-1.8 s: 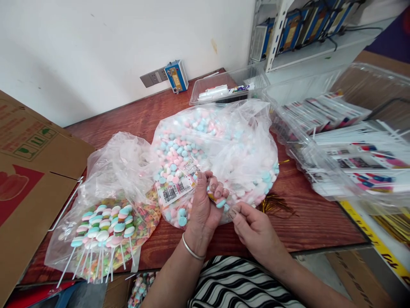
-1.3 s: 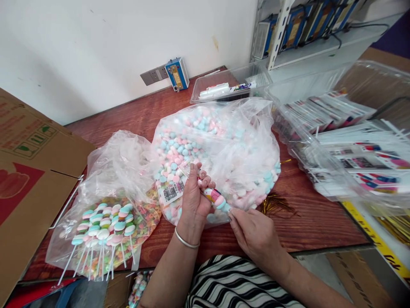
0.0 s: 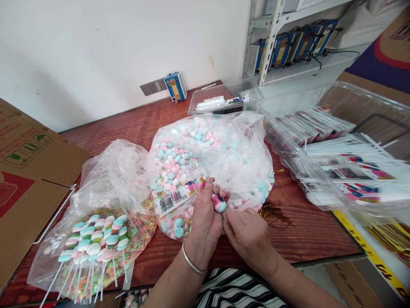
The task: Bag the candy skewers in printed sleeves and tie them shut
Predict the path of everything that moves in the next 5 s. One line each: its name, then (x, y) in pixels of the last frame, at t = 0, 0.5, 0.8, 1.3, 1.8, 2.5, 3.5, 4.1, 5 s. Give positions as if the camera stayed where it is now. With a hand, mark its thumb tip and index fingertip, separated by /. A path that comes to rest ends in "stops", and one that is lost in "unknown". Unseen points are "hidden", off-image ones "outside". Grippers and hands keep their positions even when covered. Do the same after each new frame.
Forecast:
clear printed candy sleeve: (213, 196) (205, 194) (208, 196) (205, 192) (205, 193) (205, 195) (213, 197) (211, 196) (206, 197)
left hand: (212, 177)/(213, 183) (202, 177)/(206, 173) (205, 176)/(210, 179) (210, 179)/(212, 181) (202, 168)/(202, 169) (202, 172)/(203, 174) (212, 182)/(221, 179) (210, 180)/(218, 182) (198, 169)/(199, 168)
right hand: (226, 214)/(230, 228) (228, 209)/(225, 224) (225, 214)/(229, 228) (231, 218)/(227, 222) (231, 223)/(232, 235) (228, 221)/(228, 232) (224, 207)/(228, 227) (225, 208)/(224, 218) (229, 226)/(227, 233)

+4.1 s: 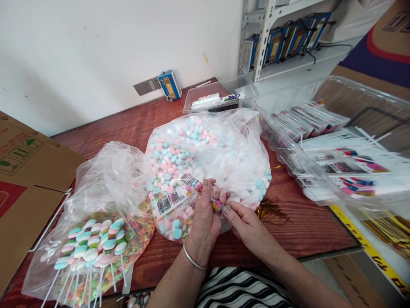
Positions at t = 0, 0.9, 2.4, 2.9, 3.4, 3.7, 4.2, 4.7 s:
pastel candy skewer on a white stick: (218, 204) (211, 207) (210, 197) (207, 211) (209, 205) (207, 210) (213, 230) (211, 228)
clear printed candy sleeve: (208, 196) (203, 197) (205, 191) (199, 204) (203, 197) (204, 204) (208, 221) (207, 220)
left hand: (206, 180)/(215, 181) (194, 169)/(195, 168) (196, 176)/(202, 173) (186, 174)/(191, 176) (198, 178)/(205, 182) (204, 183)/(207, 189) (208, 199)/(212, 206) (206, 200)/(211, 206)
right hand: (223, 207)/(222, 218) (227, 225)/(225, 232) (222, 217)/(219, 214) (221, 226)/(221, 238) (221, 221)/(221, 231) (225, 225)/(221, 225) (226, 240)/(220, 233) (227, 240)/(221, 237)

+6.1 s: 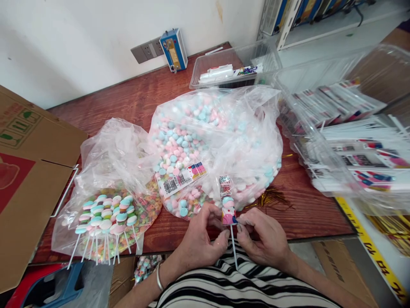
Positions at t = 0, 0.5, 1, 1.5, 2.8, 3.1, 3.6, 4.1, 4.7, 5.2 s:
pastel candy skewer on a white stick: (229, 214) (231, 219) (234, 228) (237, 245) (221, 196) (222, 192) (228, 184) (232, 178) stops
clear printed candy sleeve: (227, 202) (230, 207) (231, 213) (233, 228) (216, 187) (218, 184) (222, 173) (226, 169) stops
left hand: (229, 231)/(225, 220) (221, 230)/(223, 231) (217, 246)/(225, 250) (229, 269)/(227, 269) (213, 163)/(216, 154) (225, 166)/(222, 163) (236, 173)/(237, 169) (244, 181)/(252, 175) (245, 183)/(247, 181) (243, 190)/(247, 186)
right hand: (242, 225)/(240, 229) (247, 230)/(243, 235) (254, 238)/(251, 249) (255, 256)/(258, 264) (231, 207)/(228, 219) (231, 204)/(231, 216) (237, 195)/(232, 200) (245, 185)/(240, 190) (241, 187)/(237, 194) (242, 191)/(238, 200)

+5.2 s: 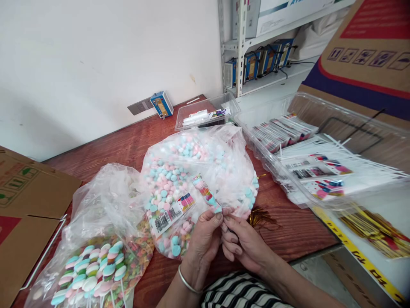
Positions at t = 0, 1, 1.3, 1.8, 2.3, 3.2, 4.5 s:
pastel candy skewer on a white stick: (213, 204) (210, 204) (212, 202) (212, 207) (212, 207) (243, 235) (237, 229)
clear printed candy sleeve: (207, 195) (203, 196) (207, 196) (206, 196) (206, 198) (248, 224) (239, 216)
left hand: (224, 215)/(229, 210) (217, 209)/(221, 206) (220, 210)/(223, 206) (220, 216)/(223, 205) (220, 216)/(224, 214) (239, 245)/(240, 257) (235, 237)/(238, 252)
right hand: (224, 216)/(224, 226) (222, 220)/(221, 222) (223, 215)/(222, 209) (220, 217)/(216, 216) (226, 222)/(226, 228) (258, 218)/(244, 213) (230, 242)/(218, 228)

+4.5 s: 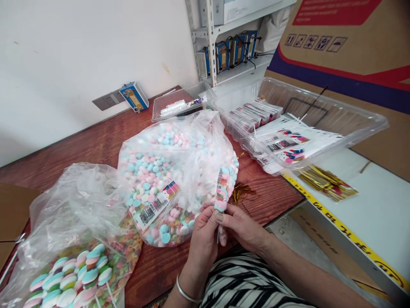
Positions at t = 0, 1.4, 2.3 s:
pastel candy skewer on a white stick: (221, 201) (209, 197) (220, 196)
gold twist tie: hidden (251, 195) (216, 207)
left hand: (220, 209)/(224, 221) (203, 205)/(210, 206) (212, 206)/(214, 204)
right hand: (216, 213)/(204, 206) (251, 211)/(251, 214) (218, 207)/(222, 214)

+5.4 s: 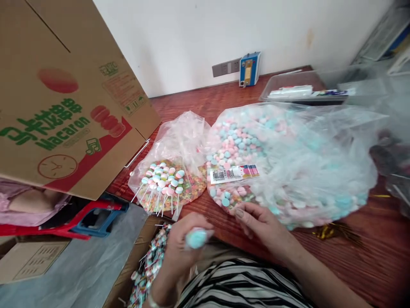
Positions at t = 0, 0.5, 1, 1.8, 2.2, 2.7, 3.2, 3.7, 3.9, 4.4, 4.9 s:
clear printed candy sleeve: hidden (228, 174) (227, 174) (258, 174) (255, 176) (254, 175) (254, 177) (252, 181) (245, 181) (146, 240) (135, 231)
left hand: (212, 233)/(213, 232) (196, 239)/(198, 237) (255, 187)/(263, 194) (263, 171)/(261, 174) (260, 171)/(256, 176) (244, 167)/(244, 175) (260, 175)/(253, 174) (255, 177)/(254, 180) (252, 178)/(248, 183) (150, 223)/(146, 232) (136, 225)/(136, 229)
right hand: (238, 209)/(239, 223) (246, 169)/(244, 162) (246, 163)/(239, 158) (270, 176)/(273, 184) (273, 175)/(281, 193) (296, 178)/(281, 177) (276, 183)/(268, 184) (268, 193)/(267, 178) (279, 196)/(272, 180) (177, 204)/(175, 214) (172, 206)/(169, 207)

